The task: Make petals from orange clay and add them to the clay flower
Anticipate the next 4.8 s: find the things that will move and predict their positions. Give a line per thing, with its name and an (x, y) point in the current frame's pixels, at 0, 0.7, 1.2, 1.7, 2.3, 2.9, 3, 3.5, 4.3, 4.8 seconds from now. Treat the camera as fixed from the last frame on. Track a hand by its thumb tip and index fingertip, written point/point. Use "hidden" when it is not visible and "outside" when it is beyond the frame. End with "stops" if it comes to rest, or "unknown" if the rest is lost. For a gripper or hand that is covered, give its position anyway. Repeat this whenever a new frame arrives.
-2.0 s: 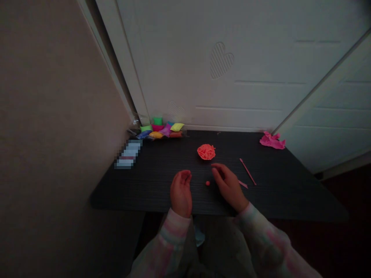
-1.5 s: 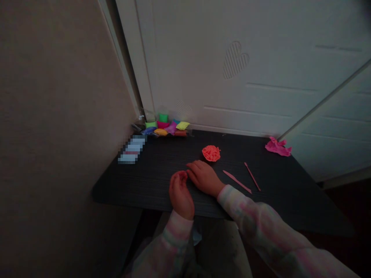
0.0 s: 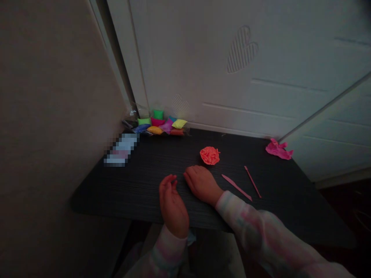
left hand: (167, 183)/(171, 178) (168, 183)/(170, 178) (184, 179)/(186, 175) (232, 181)/(233, 182) (240, 186)/(235, 183) (236, 177)/(237, 173) (229, 169)/(232, 167) (238, 179)/(238, 176) (241, 178)/(236, 176) (236, 178)/(235, 175)
right hand: (185, 175)/(186, 179) (182, 177)/(186, 179) (225, 165)/(218, 173) (253, 165)/(243, 168) (266, 166)/(256, 168) (268, 165)/(259, 167) (268, 165)/(260, 167) (269, 164)/(260, 166) (272, 164)/(263, 168) (273, 164)/(263, 167)

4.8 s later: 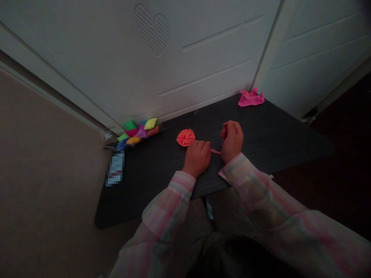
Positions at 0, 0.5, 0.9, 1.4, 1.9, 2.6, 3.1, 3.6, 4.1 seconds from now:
left hand: (209, 148)/(210, 144) (211, 148)/(208, 142) (187, 152)/(190, 150) (193, 168)/(193, 168) (195, 152)/(196, 151) (214, 153)/(210, 147) (213, 153)/(209, 154) (212, 153)/(208, 150) (216, 155)/(211, 147)
right hand: (230, 121)/(224, 127) (229, 122)/(224, 128) (228, 123)/(223, 129) (223, 124)/(219, 130) (218, 126)/(215, 132) (217, 127)/(214, 133) (219, 125)/(216, 132) stops

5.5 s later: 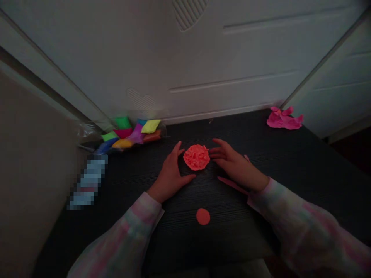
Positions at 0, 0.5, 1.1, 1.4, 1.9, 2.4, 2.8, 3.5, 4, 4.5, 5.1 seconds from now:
orange clay flower: (197, 157) (198, 160) (200, 166) (200, 170) (200, 175) (199, 178) (197, 174) (198, 167) (197, 164) stops
left hand: (194, 177)/(182, 143) (198, 176)/(183, 143) (201, 185)/(187, 149) (203, 190)/(194, 156) (206, 200)/(200, 158) (206, 203)/(202, 162) (205, 200)/(200, 159) (203, 184)/(190, 151) (200, 180)/(187, 147) (184, 168)/(183, 164) (187, 166)/(189, 162)
right hand: (217, 160)/(212, 140) (213, 162)/(209, 146) (211, 164)/(208, 150) (210, 167)/(206, 156) (207, 170)/(204, 162) (206, 172)/(201, 164) (211, 163)/(205, 160) (208, 161)/(205, 158) stops

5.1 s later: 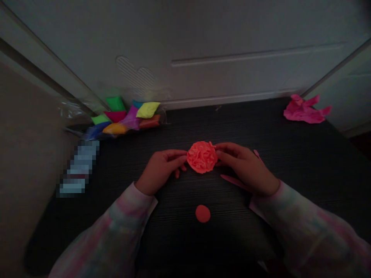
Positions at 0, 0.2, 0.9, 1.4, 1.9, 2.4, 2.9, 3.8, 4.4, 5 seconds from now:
small orange clay piece: (203, 213) (203, 213) (203, 213) (203, 213) (203, 213) (203, 213) (203, 213) (203, 213) (203, 213) (194, 218)
left hand: (188, 159)/(190, 154) (187, 159)/(189, 154) (186, 152)/(186, 146) (192, 150)/(199, 140) (187, 149)/(184, 133) (226, 196)/(230, 186) (234, 187)/(233, 180) (235, 191)/(232, 187) (205, 180)/(213, 170) (197, 232)/(197, 223)
right hand: (214, 153)/(210, 150) (214, 153)/(210, 151) (214, 153)/(209, 147) (213, 152)/(208, 147) (226, 143)/(223, 134) (300, 195)/(295, 173) (248, 198)/(243, 188) (259, 193)/(256, 185) (259, 192)/(255, 184) (237, 195)/(230, 188)

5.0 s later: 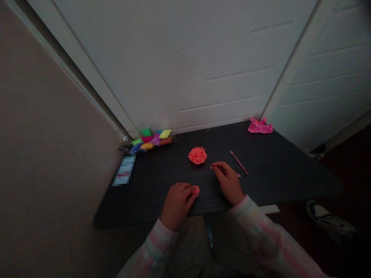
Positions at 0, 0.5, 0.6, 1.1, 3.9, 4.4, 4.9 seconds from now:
small orange clay piece: (195, 191) (195, 185) (196, 183) (200, 179) hidden (205, 187) (204, 186)
left hand: (197, 194)/(197, 192) (193, 187)/(196, 187) (191, 182)/(195, 183) (198, 182)/(200, 183) unknown
right hand: (214, 167)/(212, 167) (212, 168)/(208, 167) (206, 173)/(202, 172) (198, 181)/(198, 187) unknown

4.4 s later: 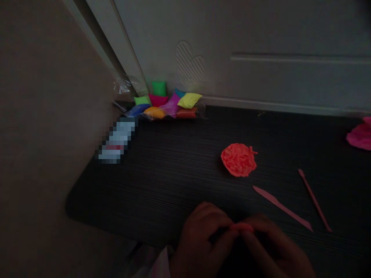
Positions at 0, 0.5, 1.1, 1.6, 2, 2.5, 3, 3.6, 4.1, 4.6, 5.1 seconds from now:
small orange clay piece: (242, 228) (240, 224) (240, 220) (238, 221) (236, 222) (236, 220) (237, 222) (239, 231) (237, 230) (238, 213) (239, 188)
left hand: (239, 232)/(241, 235) (240, 232)/(241, 236) (236, 227)/(236, 226) (238, 226)/(237, 225) (237, 227)/(237, 223) (237, 225)/(234, 216) (237, 230)/(236, 225) (234, 237)/(243, 235) (233, 235)/(240, 239) (239, 216)/(241, 216) (236, 187)/(235, 188)

